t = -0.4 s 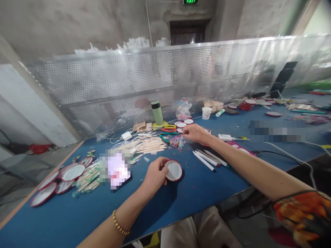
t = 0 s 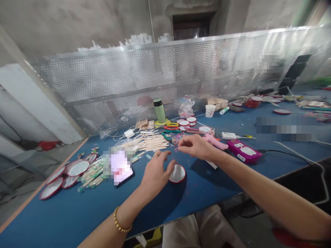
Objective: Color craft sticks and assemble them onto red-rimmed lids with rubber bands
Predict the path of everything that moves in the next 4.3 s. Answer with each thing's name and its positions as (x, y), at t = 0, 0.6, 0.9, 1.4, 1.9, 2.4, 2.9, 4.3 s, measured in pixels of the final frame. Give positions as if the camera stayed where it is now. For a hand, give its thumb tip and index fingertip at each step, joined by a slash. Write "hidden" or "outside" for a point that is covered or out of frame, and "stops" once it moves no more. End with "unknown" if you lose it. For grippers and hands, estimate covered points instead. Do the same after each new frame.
red-rimmed white lid: (177, 173) (177, 173) (177, 173) (176, 173) (185, 172) (187, 175) (187, 176) (184, 162)
light purple rubber band: (177, 145) (185, 161) (190, 172) (189, 169) (191, 169) (188, 176) (189, 176) (183, 164)
left hand: (172, 161)/(172, 156) (170, 163)/(171, 164) (181, 168)/(180, 162) (176, 185)/(175, 171) (181, 184)/(185, 164) (183, 188)/(188, 161) (182, 187)/(189, 163) (180, 160)/(177, 157)
right hand: (178, 148)/(179, 151) (183, 175)/(183, 181) (188, 179)/(177, 172) (185, 188)/(180, 162) (188, 193)/(181, 160) (184, 194)/(181, 168) (184, 192)/(181, 169) (187, 165)/(185, 179)

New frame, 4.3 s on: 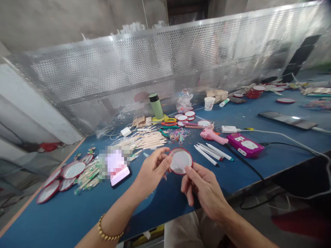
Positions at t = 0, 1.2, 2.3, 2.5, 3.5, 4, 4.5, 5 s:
red-rimmed white lid: (180, 161) (180, 165) (181, 184) (181, 186) (180, 188) (182, 185) (179, 190) (182, 197)
light purple rubber band: (179, 163) (179, 165) (180, 181) (181, 181) (182, 183) (181, 180) (180, 185) (182, 192)
left hand: (176, 159)/(174, 155) (175, 160)/(170, 156) (177, 171)/(175, 170) (177, 172)/(176, 173) (177, 175)/(176, 176) (178, 172)/(176, 173) (176, 177)/(176, 177) (177, 182)/(177, 181)
right hand: (183, 164)/(182, 179) (192, 165)/(183, 171) (182, 164)/(183, 170) (184, 167)/(183, 174) (188, 169)/(188, 177) (184, 167)/(182, 171) (185, 172)/(188, 181) (190, 176)/(189, 184)

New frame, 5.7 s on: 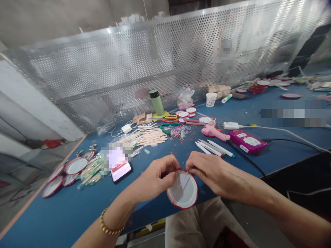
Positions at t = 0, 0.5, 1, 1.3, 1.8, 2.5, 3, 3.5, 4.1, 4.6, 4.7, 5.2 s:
red-rimmed white lid: (182, 189) (183, 188) (179, 179) (181, 177) (178, 168) (180, 165) (182, 158) (185, 159) (184, 161) (184, 160) (184, 160) (181, 166)
light purple rubber band: (183, 185) (183, 183) (179, 177) (180, 174) (178, 168) hidden hidden hidden hidden hidden hidden hidden
left hand: (178, 176)/(178, 177) (178, 174)/(178, 174) (174, 166)/(174, 168) (174, 164)/(174, 166) (171, 164)/(171, 166) (173, 164)/(176, 166) (176, 166)/(177, 160) (176, 169)/(179, 161) (176, 170)/(179, 163) (177, 169)/(178, 161) (176, 169)/(178, 161) (176, 167)/(179, 170)
right hand: (193, 170)/(192, 178) (191, 168)/(190, 175) (185, 160)/(184, 167) (187, 157)/(184, 163) (181, 155)/(176, 159) (182, 153)/(181, 157) (183, 160)/(182, 168) (187, 153)/(188, 164) (189, 155)/(189, 168) (187, 158)/(187, 168) (185, 158)/(185, 169) (181, 161)/(184, 173)

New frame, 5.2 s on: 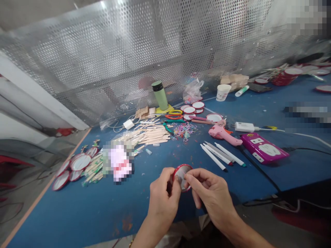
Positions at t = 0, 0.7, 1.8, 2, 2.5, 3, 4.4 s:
left hand: (178, 176)/(180, 179) (178, 179)/(182, 173) (178, 180)/(182, 172) (177, 180)/(182, 172) (176, 180)/(181, 175) (171, 174)/(174, 177) (174, 174)/(172, 178)
right hand: (183, 173)/(186, 185) (189, 168)/(187, 176) (191, 168)/(188, 175) (190, 170)/(186, 175) (183, 174)/(183, 183) (185, 185)/(182, 184) (186, 128)/(185, 131)

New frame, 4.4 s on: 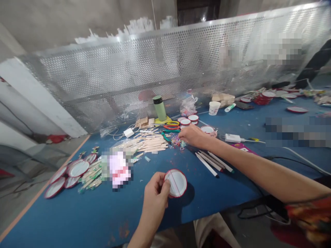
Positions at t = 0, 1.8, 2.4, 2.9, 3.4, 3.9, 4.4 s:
red rubber band: hidden hidden hidden hidden hidden (180, 159) (189, 173)
right hand: (183, 137)/(182, 140) (180, 139)/(179, 140) (178, 141)/(177, 141) (181, 142)/(178, 143) (178, 138)/(179, 140) (181, 160)/(183, 163) (191, 175)/(191, 181)

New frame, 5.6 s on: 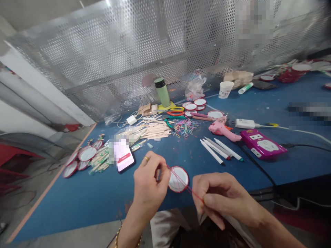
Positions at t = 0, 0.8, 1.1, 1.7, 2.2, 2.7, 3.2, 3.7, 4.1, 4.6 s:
red-rimmed white lid: (178, 179) (178, 179) (177, 180) (185, 197) (186, 197) (187, 199) (187, 197) (173, 183) (175, 184) (179, 184)
light purple rubber band: hidden (177, 180) (177, 180) (181, 196) (184, 196) (185, 198) (184, 198) (171, 183) (174, 184) (178, 183)
red rubber band: (185, 185) (212, 194) (210, 189) (194, 194) (194, 199) (192, 200) (191, 200) (179, 183) (183, 184) (185, 183)
left hand: (164, 167)/(169, 173) (183, 203)/(170, 163) (183, 199)/(174, 169) (185, 205)/(180, 177) (190, 206)/(181, 178) (195, 213)/(182, 178) (187, 202)/(182, 175) (179, 189)/(166, 164) (186, 195)/(169, 164) (190, 204)/(175, 163)
right hand: (199, 196)/(199, 206) (205, 229)/(194, 174) (204, 220)/(194, 165) (191, 230)/(181, 172) (192, 236)/(177, 176) (188, 230)/(179, 184) (183, 208)/(182, 192) (187, 195)/(186, 200) (190, 197)/(190, 203) (191, 196)/(191, 201)

